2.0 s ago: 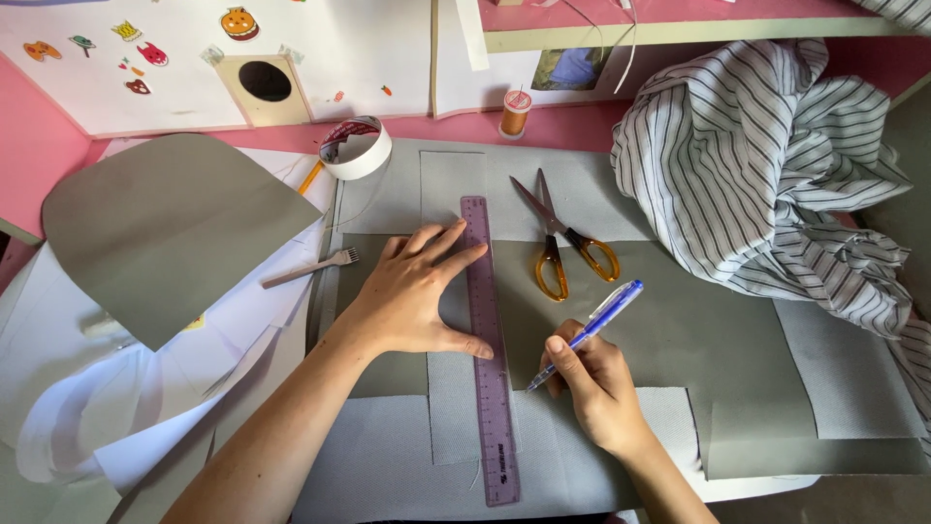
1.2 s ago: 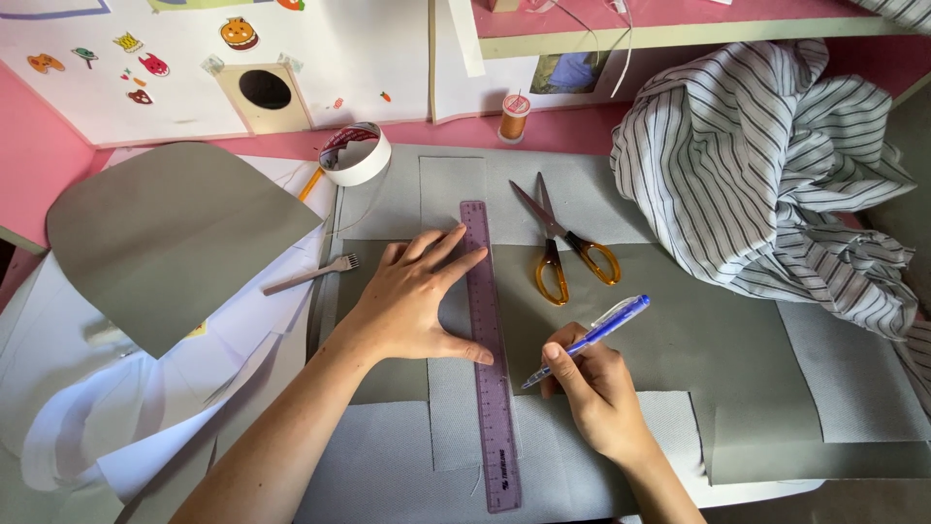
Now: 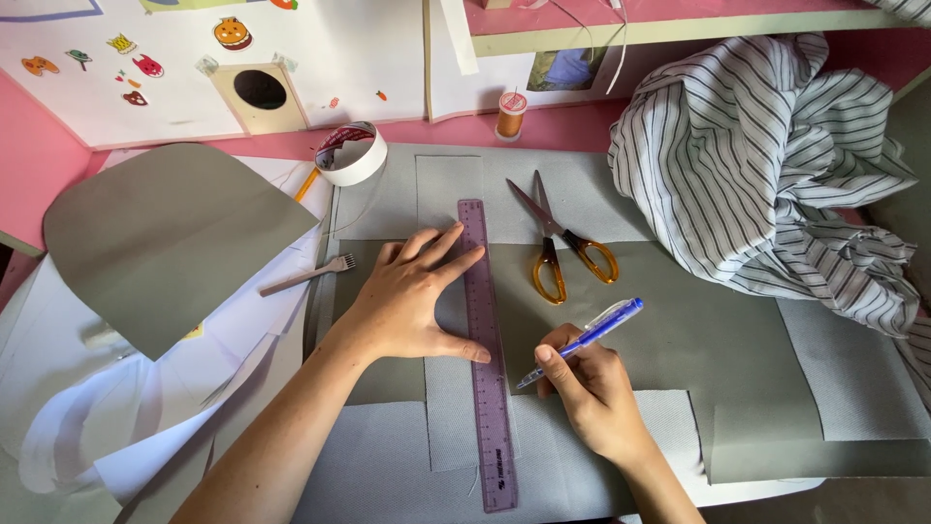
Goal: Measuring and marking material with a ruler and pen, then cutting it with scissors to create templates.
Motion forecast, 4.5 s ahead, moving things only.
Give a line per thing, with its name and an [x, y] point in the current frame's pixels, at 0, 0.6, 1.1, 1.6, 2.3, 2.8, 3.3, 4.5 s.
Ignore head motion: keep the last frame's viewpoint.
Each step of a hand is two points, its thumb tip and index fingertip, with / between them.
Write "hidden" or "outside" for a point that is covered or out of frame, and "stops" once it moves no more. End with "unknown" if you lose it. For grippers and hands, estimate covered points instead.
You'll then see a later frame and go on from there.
purple plastic ruler: [484, 354] [483, 354] [483, 354] [483, 354] [484, 357] [484, 358] [479, 350] [454, 344]
blue ballpoint pen: [580, 342] [565, 389] [550, 398] [526, 345] [517, 226] [519, 210] [610, 186] [523, 232]
gray-green leather strip: [449, 311] [449, 312] [449, 312] [450, 311] [450, 312] [451, 310] [445, 306] [480, 302]
left hand: [484, 366]/[483, 251] [485, 365]/[482, 249] [485, 365]/[482, 249] [481, 360]/[481, 251] [492, 367]/[478, 250] [490, 367]/[479, 249] [483, 367]/[474, 246] [476, 332]/[465, 254]
right hand: [540, 350]/[542, 369] [525, 401]/[542, 427] [515, 415]/[533, 433] [495, 367]/[507, 379] [491, 237]/[497, 263] [495, 218]/[497, 246] [578, 179]/[564, 199] [488, 279]/[495, 207]

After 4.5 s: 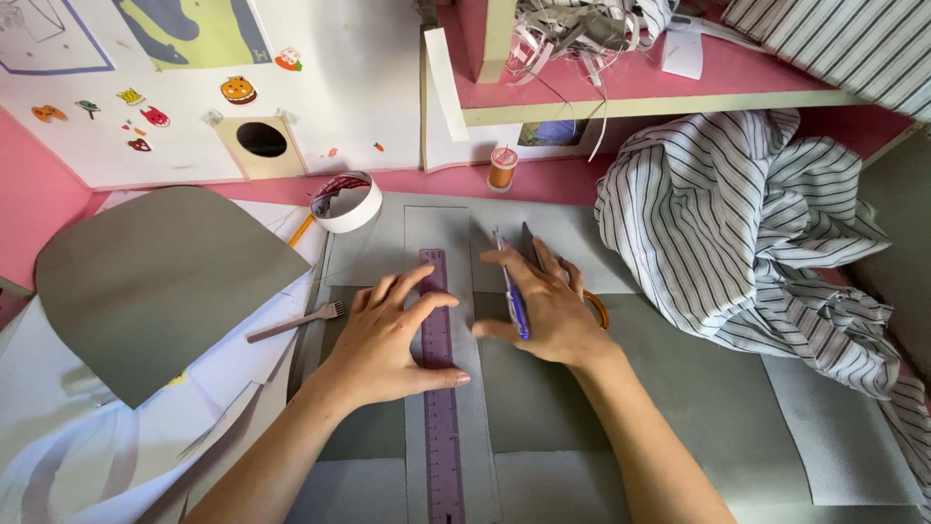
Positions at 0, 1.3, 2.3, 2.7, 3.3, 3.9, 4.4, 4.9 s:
purple plastic ruler: [439, 399] [361, 377] [316, 376] stops
blue ballpoint pen: [511, 287] [571, 245] [565, 266] [564, 267] [580, 270] stops
gray-green leather strip: [467, 355] [400, 347] [417, 329] [392, 326] [411, 323] [540, 417] outside outside
left hand: [462, 386]/[453, 306] [407, 315]/[387, 268] [411, 330]/[392, 310] [373, 287]/[367, 213] [368, 311]/[373, 210] [357, 413]/[347, 353] outside/[313, 500] outside
right hand: [475, 333]/[484, 261] [545, 251]/[579, 235] [552, 331]/[557, 284] [559, 321]/[559, 268] [439, 385]/[434, 359] [698, 412]/[682, 372] [668, 516]/[670, 443] outside

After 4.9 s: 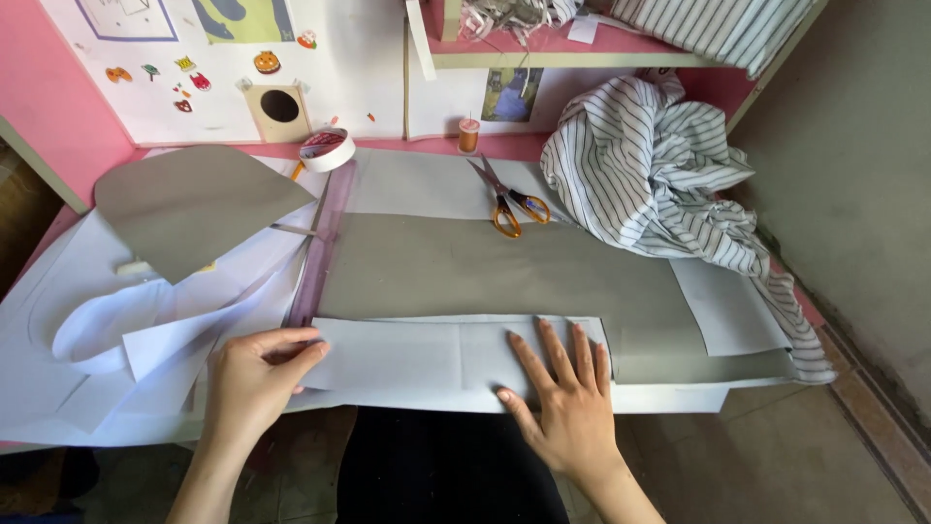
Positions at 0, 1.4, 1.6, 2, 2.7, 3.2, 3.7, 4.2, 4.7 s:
gray-green leather strip: [460, 364] [464, 354] [465, 350] [466, 346] [451, 229] [420, 169] [434, 169] [425, 166] [426, 163]
left hand: [325, 347]/[320, 334] [335, 343]/[334, 321] [334, 341]/[335, 320] [343, 340]/[334, 315] [300, 223]/[259, 252] [305, 157]/[307, 176] [297, 158]/[309, 169] [290, 151]/[301, 186] [293, 151]/[286, 186]
right hand: [500, 397]/[515, 336] [529, 360]/[539, 311] [529, 354]/[548, 302] [525, 388]/[552, 303] [582, 211]/[570, 216] [526, 156]/[527, 164] [554, 154]/[544, 154] [545, 149]/[530, 161] [548, 147]/[535, 160]

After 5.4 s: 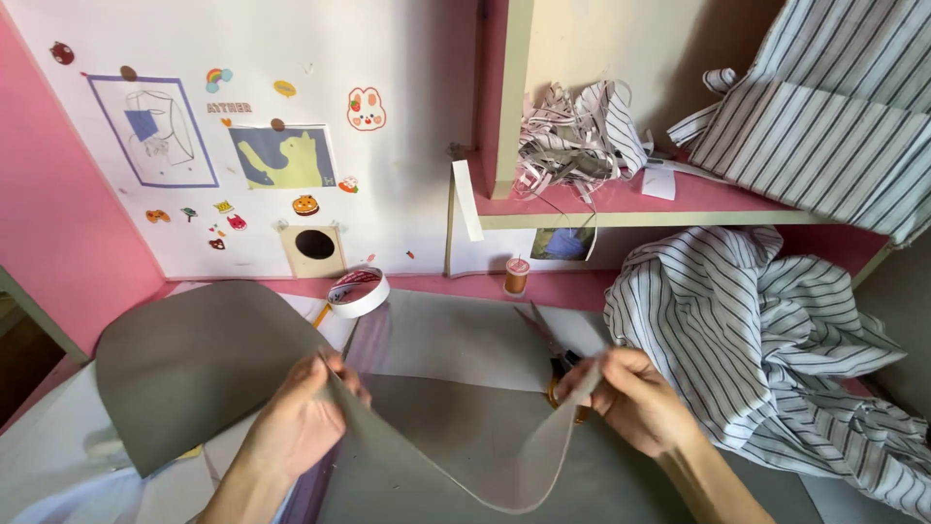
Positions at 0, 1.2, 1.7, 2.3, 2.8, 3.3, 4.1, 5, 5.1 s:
gray-green leather strip: [502, 492] [377, 510] [392, 486] [400, 489] [448, 522] [483, 495] [447, 476] [502, 419] [506, 416]
amber-handled scissors: [560, 357] [561, 356] [552, 368] [550, 379] [549, 376] [503, 359] stops
left hand: [321, 363]/[334, 372] [335, 389]/[337, 303] [298, 364]/[271, 299] [368, 384]/[354, 298] [426, 482]/[412, 443] [464, 453]/[469, 419] [417, 383]/[420, 401] [455, 461]/[468, 461] [465, 450]/[454, 464]
right hand: [607, 362]/[584, 394] [582, 383]/[596, 360] [566, 401]/[582, 372] [558, 414]/[575, 380] [561, 409]/[569, 373] [510, 447]/[478, 406] [453, 506]/[431, 451] [503, 435]/[483, 419] [508, 433]/[482, 415]

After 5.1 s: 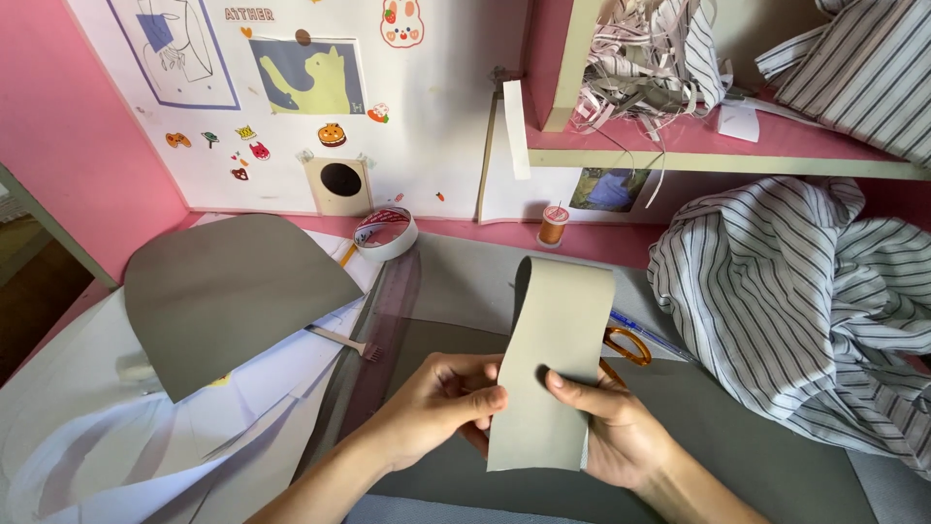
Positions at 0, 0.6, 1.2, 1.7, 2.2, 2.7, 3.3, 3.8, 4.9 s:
gray-green leather strip: [550, 364] [542, 362] [557, 374] [494, 352] [488, 358] [489, 357] [490, 358] [493, 359] [501, 384]
left hand: [509, 395]/[495, 408] [510, 388]/[517, 350] [510, 402]/[506, 421] [437, 326]/[438, 317] [442, 317]/[435, 348] [436, 316]/[435, 343] [433, 310]/[415, 358] [448, 314]/[444, 333] [456, 388]/[451, 382]
right hand: [550, 381]/[520, 361] [553, 349]/[529, 343] [596, 318]/[589, 292] [576, 336]/[575, 325] [568, 344]/[562, 343] [566, 336]/[556, 338] [564, 341]/[561, 329] [570, 343]/[569, 334] [568, 346]/[562, 338]

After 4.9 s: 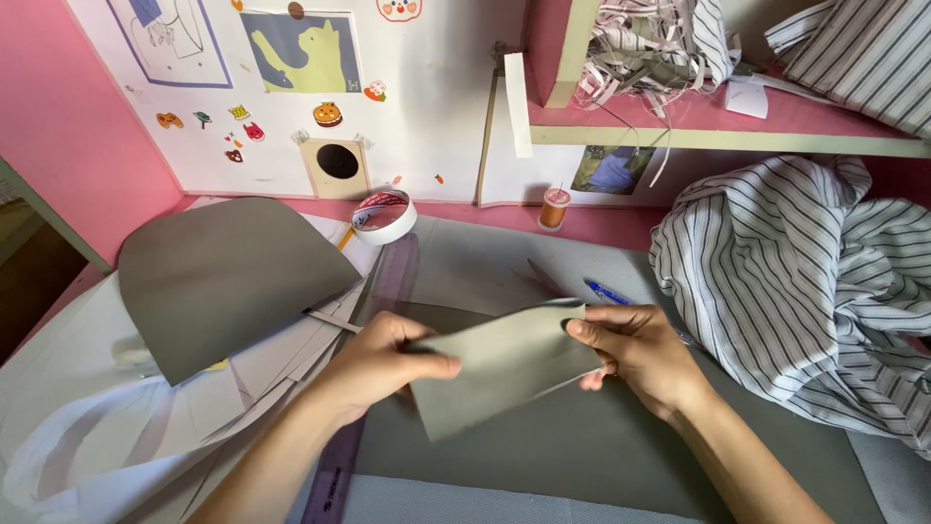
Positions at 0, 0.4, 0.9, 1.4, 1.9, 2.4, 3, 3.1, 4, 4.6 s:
gray-green leather strip: [502, 367] [469, 437] [444, 339] [402, 306] [452, 338] [457, 319] [435, 306] [412, 287] [385, 276] [385, 275]
amber-handled scissors: [553, 288] [553, 288] [574, 309] [573, 308] [549, 329] [564, 326] [554, 320] [539, 331] [515, 357] [515, 357]
left hand: [457, 371]/[451, 366] [500, 445]/[501, 423] [456, 329]/[446, 341] [400, 288]/[407, 298] [458, 320]/[449, 346] [492, 366]/[482, 347] [465, 330]/[449, 316] [450, 316]/[431, 308] [444, 314]/[424, 307] [441, 312]/[420, 297]
right hand: [569, 329]/[564, 321] [528, 375]/[519, 377] [595, 337]/[603, 308] [586, 347]/[572, 306] [513, 384]/[526, 339] [526, 376]/[539, 338] [552, 347]/[533, 333] [539, 370]/[519, 353] [510, 408]/[508, 380] [511, 408]/[508, 382]

